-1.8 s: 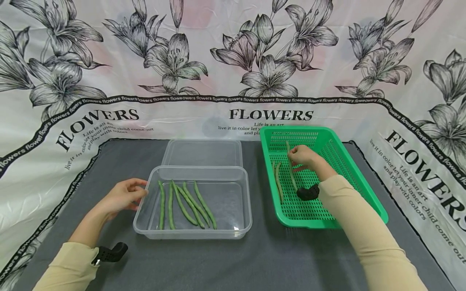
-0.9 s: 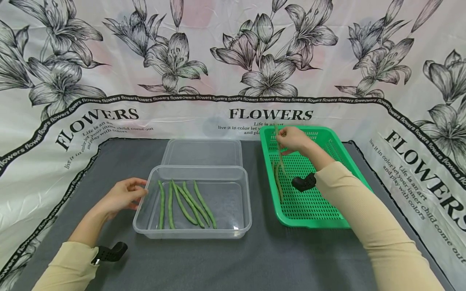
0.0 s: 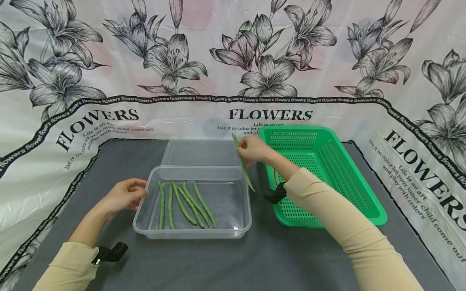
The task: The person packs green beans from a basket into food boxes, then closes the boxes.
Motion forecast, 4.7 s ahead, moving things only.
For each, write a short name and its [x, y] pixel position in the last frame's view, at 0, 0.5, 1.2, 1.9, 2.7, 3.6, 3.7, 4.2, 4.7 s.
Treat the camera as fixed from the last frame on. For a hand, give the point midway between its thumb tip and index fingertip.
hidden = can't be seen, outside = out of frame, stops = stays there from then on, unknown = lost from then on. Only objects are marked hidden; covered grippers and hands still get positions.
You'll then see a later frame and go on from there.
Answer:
green bean: [242, 164] [225, 177] [212, 194] [216, 201] stops
right hand: [241, 151] [222, 161] [209, 179] [213, 178] [243, 140] [286, 151] [286, 154] [285, 169] [284, 171]

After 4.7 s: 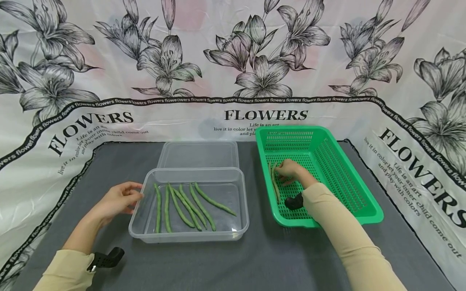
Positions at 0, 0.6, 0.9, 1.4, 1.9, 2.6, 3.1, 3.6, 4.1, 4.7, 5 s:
green bean: [275, 184] [276, 185] [276, 186] [282, 174] [283, 161] [268, 157] [244, 163] [223, 180] [214, 197] [213, 202] [213, 202]
right hand: [280, 171] [279, 172] [278, 172] [283, 161] [282, 150] [264, 143] [243, 154] [220, 171] [209, 187] [215, 169] [227, 152]

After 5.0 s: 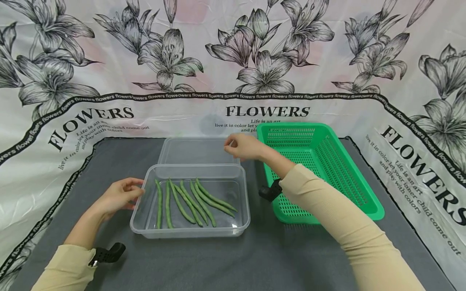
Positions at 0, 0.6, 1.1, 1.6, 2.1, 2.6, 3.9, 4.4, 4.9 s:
green bean: [273, 171] [273, 171] [273, 171] [273, 171] [273, 171] [274, 175] [279, 169] [284, 155] [270, 152]
right hand: [228, 149] [259, 132] [276, 144] [277, 158] [276, 166] [273, 172] [279, 159] [282, 145] [268, 138]

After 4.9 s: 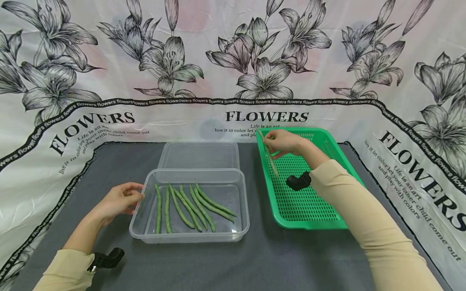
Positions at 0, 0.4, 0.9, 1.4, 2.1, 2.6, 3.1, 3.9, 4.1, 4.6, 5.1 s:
green bean: [269, 156] [247, 160] [220, 175] [201, 190] [198, 204] stops
left hand: [150, 189] [150, 189] [150, 189] [150, 189] [150, 189] [150, 189] [145, 178] [150, 160] [155, 159] [159, 160] [161, 162]
right hand: [267, 142] [245, 149] [217, 164] [198, 179] [191, 188] [197, 172] [213, 153] [237, 149] [238, 151] [239, 159] [239, 157]

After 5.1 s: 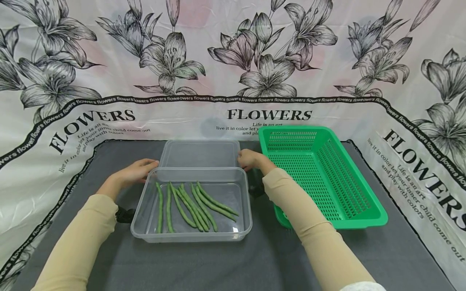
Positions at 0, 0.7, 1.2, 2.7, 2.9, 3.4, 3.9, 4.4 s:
translucent plastic box lid: [199, 158] [198, 152] [191, 141] [187, 137] [187, 142] [185, 163] [190, 180] [194, 198]
left hand: [162, 161] [160, 160] [147, 148] [139, 148] [140, 152] [134, 160] [138, 173] [146, 188]
right hand: [241, 156] [241, 151] [239, 138] [244, 136] [245, 140] [243, 155] [247, 167] [251, 182]

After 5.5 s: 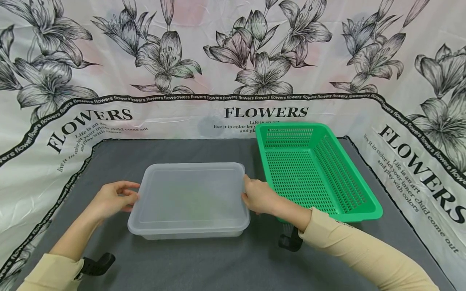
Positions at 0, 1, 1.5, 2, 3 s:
left hand: [146, 189] [147, 190] [148, 183] [156, 180] [157, 182]
right hand: [247, 184] [246, 184] [244, 181] [232, 180] [229, 180]

